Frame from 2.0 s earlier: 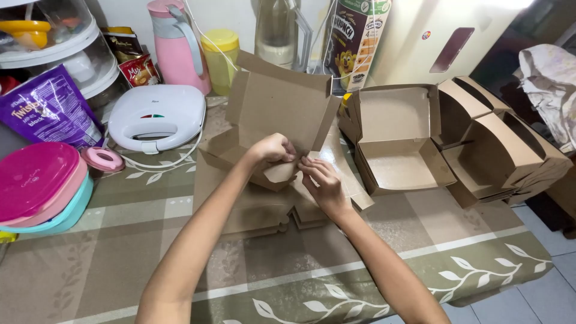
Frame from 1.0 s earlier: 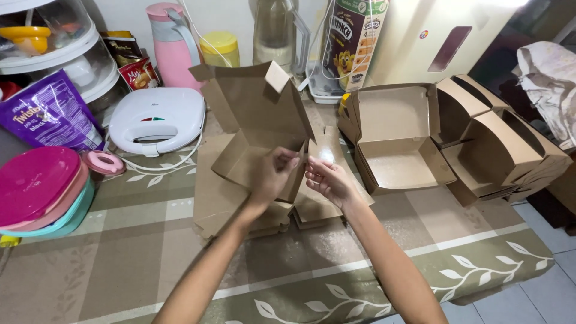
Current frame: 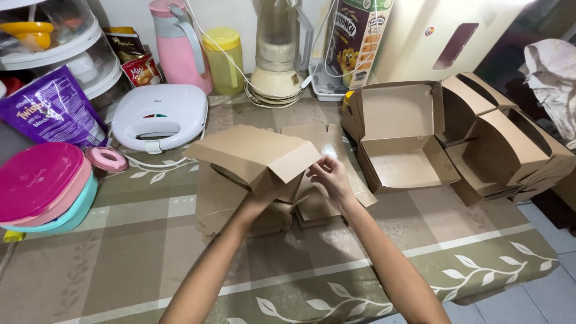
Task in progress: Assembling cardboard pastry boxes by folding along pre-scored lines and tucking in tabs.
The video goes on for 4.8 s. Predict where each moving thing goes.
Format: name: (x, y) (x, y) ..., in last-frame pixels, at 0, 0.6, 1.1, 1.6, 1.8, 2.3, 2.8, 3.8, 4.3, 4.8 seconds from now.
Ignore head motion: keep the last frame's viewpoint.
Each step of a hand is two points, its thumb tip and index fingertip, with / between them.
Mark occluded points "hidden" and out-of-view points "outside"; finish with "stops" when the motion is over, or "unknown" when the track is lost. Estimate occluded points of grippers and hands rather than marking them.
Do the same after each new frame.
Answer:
brown cardboard pastry box: (256, 157) (259, 140) (263, 141) (259, 146) (268, 137) (265, 129) (280, 150) (264, 148) (255, 150) (258, 133)
left hand: (307, 165)/(291, 140) (298, 174)/(298, 134) (305, 175)/(306, 163) (306, 176)/(303, 169) (297, 172)/(292, 160) (288, 157)/(291, 152) (306, 192)/(305, 192) (284, 198)/(286, 193) (284, 189)/(281, 187) (279, 163)/(281, 159)
right hand: (308, 166)/(311, 168) (302, 172)/(305, 164) (303, 166)/(307, 168) (315, 168)/(312, 168) (318, 155)/(319, 160) (310, 170)/(314, 167) (334, 145)/(338, 168) (279, 146)/(291, 132) (283, 143)/(288, 141) (298, 153)/(291, 154)

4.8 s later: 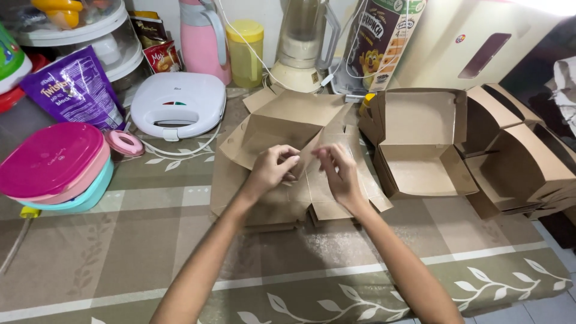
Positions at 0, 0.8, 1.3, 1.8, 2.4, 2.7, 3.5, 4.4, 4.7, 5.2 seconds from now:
left hand: (300, 161)/(301, 157) (305, 162)/(303, 163) (304, 167)/(303, 164) (305, 170)/(303, 168) (306, 165)/(305, 163) (305, 168)/(305, 166) (306, 175)/(307, 174) (303, 167)/(304, 164) (303, 168)/(305, 165) (303, 175)/(306, 173)
right hand: (321, 152)/(312, 152) (313, 168)/(311, 179) (311, 172)/(310, 181) (311, 172)/(311, 182) (312, 171)/(308, 177) (308, 176)/(305, 182) (307, 179)/(310, 176) (306, 175)/(303, 181) (304, 177)/(303, 182) (298, 178)/(300, 181)

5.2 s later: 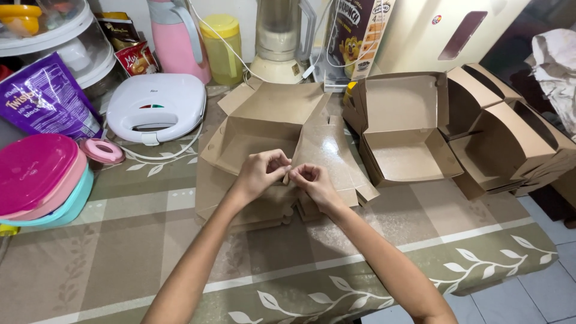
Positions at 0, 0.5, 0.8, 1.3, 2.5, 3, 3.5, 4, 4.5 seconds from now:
brown cardboard pastry box: (264, 126) (270, 135) (271, 134) (272, 138) (278, 143) (269, 142) (257, 136) (263, 141) (263, 141)
left hand: (288, 169)/(291, 166) (291, 187)/(295, 181) (290, 193)/(292, 180) (283, 197)/(277, 190) (281, 207)/(299, 190) (296, 194)/(294, 199) (265, 186)/(267, 184) (281, 201)/(281, 200) (284, 198)/(281, 201)
right hand: (284, 172)/(286, 174) (306, 166)/(298, 164) (302, 171)/(297, 175) (298, 172)/(293, 179) (342, 219)/(336, 187) (306, 185)/(312, 184) (297, 179)/(296, 176) (293, 177)/(292, 175) (289, 182)/(286, 182)

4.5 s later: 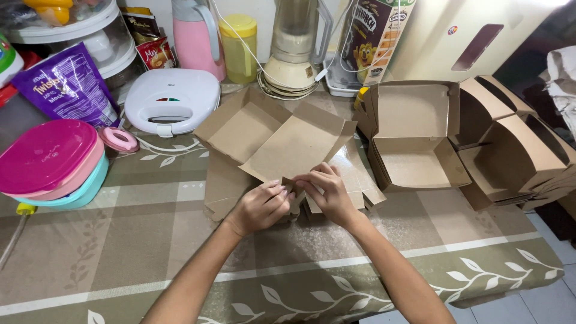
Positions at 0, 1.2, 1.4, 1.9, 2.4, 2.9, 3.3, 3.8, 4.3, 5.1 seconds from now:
left hand: (292, 197)/(288, 199) (291, 191)/(290, 191) (292, 208)/(290, 191) (301, 207)/(290, 195) (278, 206)/(266, 200) (263, 211)/(270, 188) (275, 192)/(273, 186) (279, 195)/(274, 187) (280, 191)/(276, 186) (278, 192)/(284, 189)
right hand: (297, 181)/(295, 180) (294, 187)/(290, 186) (293, 191)/(295, 192) (288, 194)/(291, 193) (347, 153)/(331, 149) (303, 180)/(310, 178) (290, 187)/(288, 187) (293, 197)/(289, 194) (294, 197)/(292, 197) (290, 199)/(293, 199)

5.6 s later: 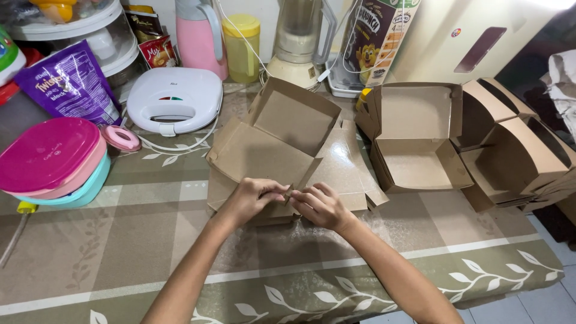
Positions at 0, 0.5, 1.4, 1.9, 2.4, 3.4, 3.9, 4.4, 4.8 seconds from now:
brown cardboard pastry box: (276, 140) (273, 142) (272, 137) (277, 137) (277, 137) (308, 143) (301, 142) (298, 141) (293, 152)
left hand: (283, 195)/(289, 192) (277, 198)/(281, 196) (269, 196)/(272, 192) (276, 192)/(272, 193) (234, 172)/(237, 160) (279, 168)/(252, 152) (263, 142)/(260, 141) (250, 142)/(260, 144) (246, 149)/(248, 158)
right hand: (291, 201)/(294, 203) (292, 192)/(292, 194) (279, 186)/(268, 195) (281, 183)/(278, 191) (286, 174)/(310, 172) (335, 145)/(341, 129) (333, 147)/(338, 137) (342, 114)/(330, 127) (334, 131)/(335, 128)

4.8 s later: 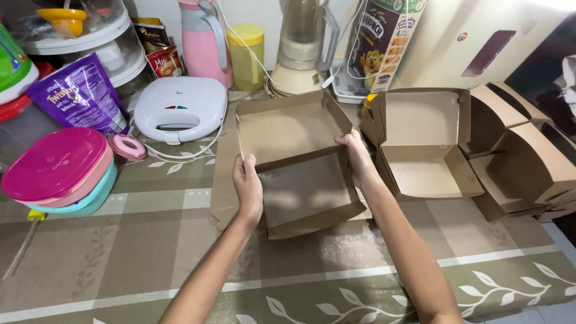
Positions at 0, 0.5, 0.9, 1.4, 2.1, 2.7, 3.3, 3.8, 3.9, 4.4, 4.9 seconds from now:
brown cardboard pastry box: (297, 160) (300, 164) (289, 149) (289, 147) (290, 147) (276, 181) hidden hidden hidden hidden hidden
stack of nested open cardboard boxes: (421, 146) (421, 146) (421, 146) (419, 145) (399, 97) (296, 117) (295, 135) (292, 133) (292, 135) (288, 133) (281, 130)
left hand: (250, 157)/(251, 166) (253, 158)/(249, 161) (253, 140)/(247, 145) (267, 157)/(244, 146) (250, 147)/(247, 145) (250, 153)/(248, 147) (247, 152)/(249, 146) (241, 151)/(241, 140) (241, 151)/(242, 139) (260, 150)/(239, 135) (246, 161)/(233, 141)
right hand: (338, 138)/(339, 136) (337, 143)/(344, 120) (399, 188)/(399, 162) (414, 197)/(411, 195) (392, 156)/(386, 163) (292, 183)/(293, 180) (275, 199)/(284, 197) (340, 145)/(336, 136) stops

